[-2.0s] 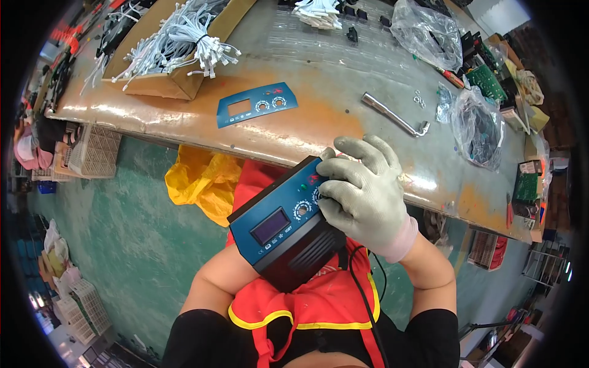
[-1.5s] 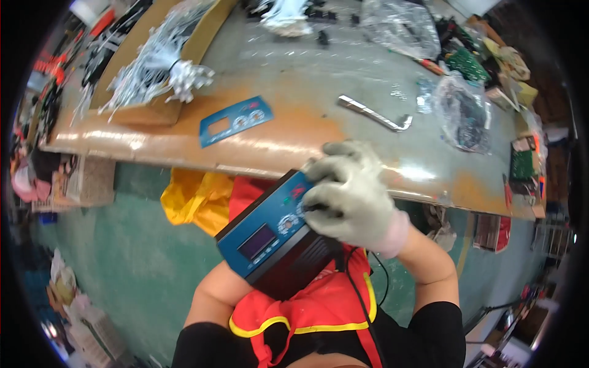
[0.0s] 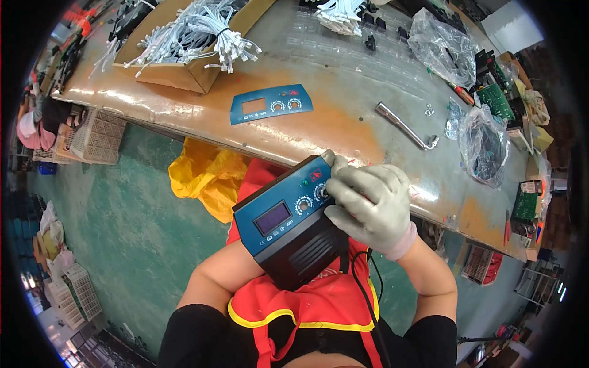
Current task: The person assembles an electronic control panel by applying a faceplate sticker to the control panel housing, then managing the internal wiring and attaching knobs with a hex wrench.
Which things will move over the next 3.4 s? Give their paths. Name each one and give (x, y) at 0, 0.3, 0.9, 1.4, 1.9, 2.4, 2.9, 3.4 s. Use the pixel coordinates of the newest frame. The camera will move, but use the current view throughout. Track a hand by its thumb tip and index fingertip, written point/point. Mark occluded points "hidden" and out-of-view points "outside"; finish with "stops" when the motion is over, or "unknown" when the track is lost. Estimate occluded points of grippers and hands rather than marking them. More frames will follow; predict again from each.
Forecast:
left hand: (321, 164)/(340, 172) (321, 159)/(337, 172) (330, 177)/(340, 172) (318, 165)/(328, 179) (319, 165)/(326, 177) (337, 202)/(342, 207) (340, 213)/(343, 216) (334, 199)/(336, 204)
right hand: (339, 204)/(334, 189) (333, 207)/(328, 187) (330, 206)/(333, 196) (325, 207)/(326, 198) (327, 209)/(333, 198) (326, 203)/(329, 193) (315, 199)/(323, 189) (321, 203)/(320, 191)

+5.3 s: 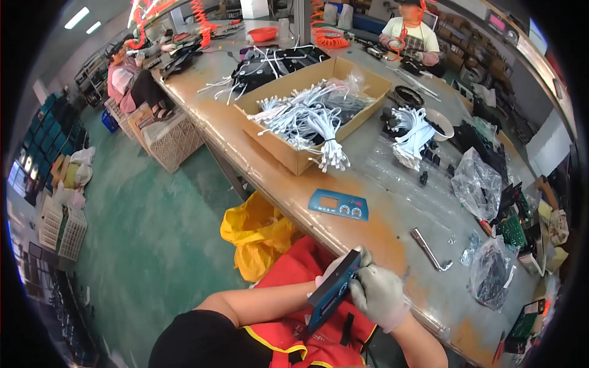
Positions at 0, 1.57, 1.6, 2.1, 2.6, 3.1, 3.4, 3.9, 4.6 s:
black control panel housing with blue faceplate: (331, 294) (346, 302) (346, 301) (347, 302) (349, 300) (349, 296) (349, 295) (347, 296) (340, 292)
left hand: (354, 257)/(359, 265) (370, 252)/(372, 264) (370, 251)/(372, 263) (364, 247)/(366, 261) (359, 280)/(367, 263) (359, 277)/(362, 259) (359, 275)/(364, 260) (359, 276)/(364, 260) (350, 277)/(354, 258)
right hand: (355, 285)/(363, 283) (364, 293)/(370, 287) (365, 289)/(371, 283) (361, 285)/(369, 280) (368, 283)/(375, 279) (364, 279)/(365, 275) (365, 276)/(367, 271) (364, 277)/(366, 276) (436, 261)/(448, 244)

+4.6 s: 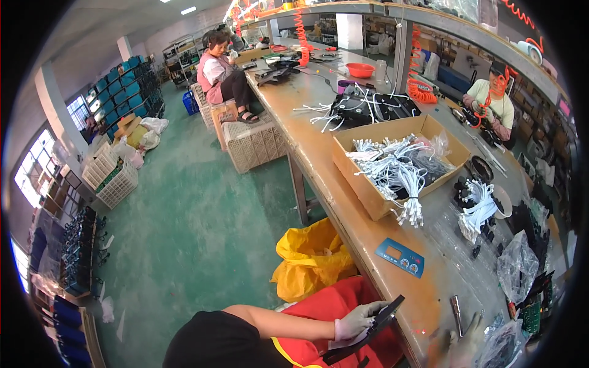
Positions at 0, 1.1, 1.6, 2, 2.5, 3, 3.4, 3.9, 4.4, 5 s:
black control panel housing with blue faceplate: (370, 333) (354, 332) (358, 356) (347, 311) (366, 297) (425, 311) (412, 311) (408, 314) (409, 314) (415, 318)
L-shaped metal socket wrench: (457, 316) (414, 351) outside (451, 325) (463, 316) stops
left hand: (385, 322)/(393, 307) (368, 323)/(379, 324) (376, 348)/(391, 338) (366, 305)/(376, 307) (362, 282)/(379, 289) (397, 272)/(417, 280) (405, 290)/(406, 279) (401, 299)/(401, 282) (402, 301)/(404, 283) (408, 284)/(414, 282)
right hand: (460, 328)/(476, 315) (419, 362)/(426, 360) outside (441, 342)/(446, 338) (398, 335)/(389, 320) (428, 342)/(419, 341) (518, 279)/(518, 273) (513, 275)/(516, 268) (512, 273)/(516, 266) (494, 299)/(498, 290)

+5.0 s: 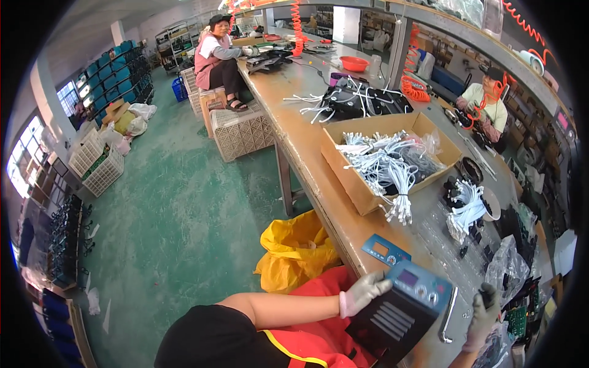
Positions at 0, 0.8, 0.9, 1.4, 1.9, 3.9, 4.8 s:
black control panel housing with blue faceplate: (400, 313) (326, 291) (328, 296) (365, 311) (381, 300) (395, 302) (382, 331)
small black potentiometer: (485, 294) (400, 283) (394, 277) (391, 282) (390, 286) (414, 307) hidden
left hand: (392, 278)/(398, 276) (358, 274)/(363, 283) (358, 273)/(367, 282) (363, 272)/(377, 273) (368, 270)/(368, 262) (376, 311)/(397, 296) (423, 295)/(427, 299)
right hand: (479, 295)/(483, 286) (395, 288)/(401, 275) (389, 286)/(398, 270) (390, 294)/(389, 280) (406, 320)/(400, 284) (401, 314)/(410, 300) (403, 330)/(398, 319)

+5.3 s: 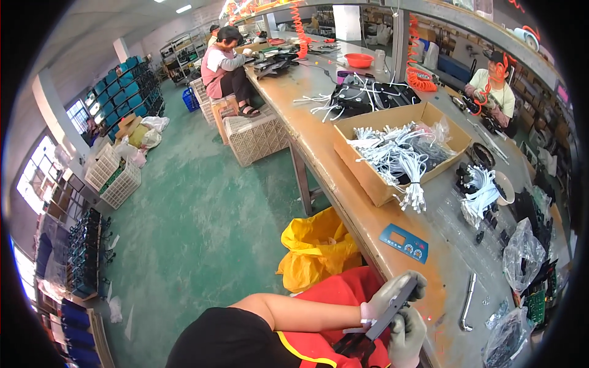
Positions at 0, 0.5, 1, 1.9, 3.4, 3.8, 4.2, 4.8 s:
black control panel housing with blue faceplate: (379, 320) (369, 318) (354, 314) (374, 326) (364, 320) (362, 322) (372, 328) (367, 323)
left hand: (406, 275)/(422, 281) (396, 277)/(402, 296) (384, 288)/(385, 298) (406, 294)/(401, 302) (402, 304)/(411, 306) (398, 309)/(407, 311) (378, 321)/(387, 321) (382, 323)/(396, 313)
right hand: (396, 317)/(394, 314) (386, 317)/(386, 315) (365, 314)/(373, 317) (492, 325)/(495, 319) (387, 322)/(394, 312) (385, 323)/(392, 314) (390, 325)/(399, 321) (387, 321)/(397, 317)

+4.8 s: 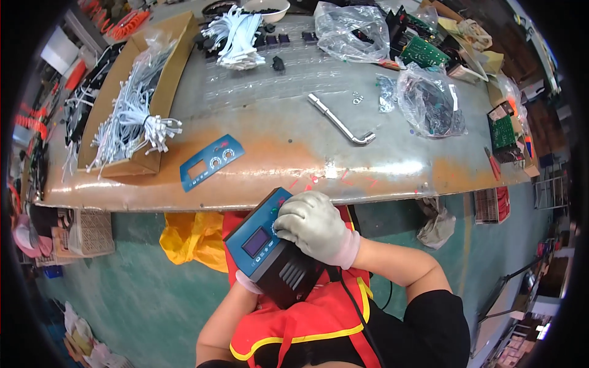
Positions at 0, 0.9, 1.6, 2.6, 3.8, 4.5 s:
black control panel housing with blue faceplate: (274, 250) (282, 240) (282, 240) (283, 238) (284, 239) (292, 236)
small metal nut: hidden hidden (283, 213) (283, 214) (289, 216) (298, 218)
left hand: (285, 234)/(285, 210) (272, 228)/(292, 214) (278, 224)/(292, 208) (273, 222)/(289, 207) (300, 234)/(294, 213) (296, 233)/(290, 212)
right hand: (282, 233)/(281, 224) (356, 100)/(355, 93) (293, 219)/(285, 204) (288, 216)/(288, 208) (293, 219)/(302, 215) (304, 227)/(311, 220)

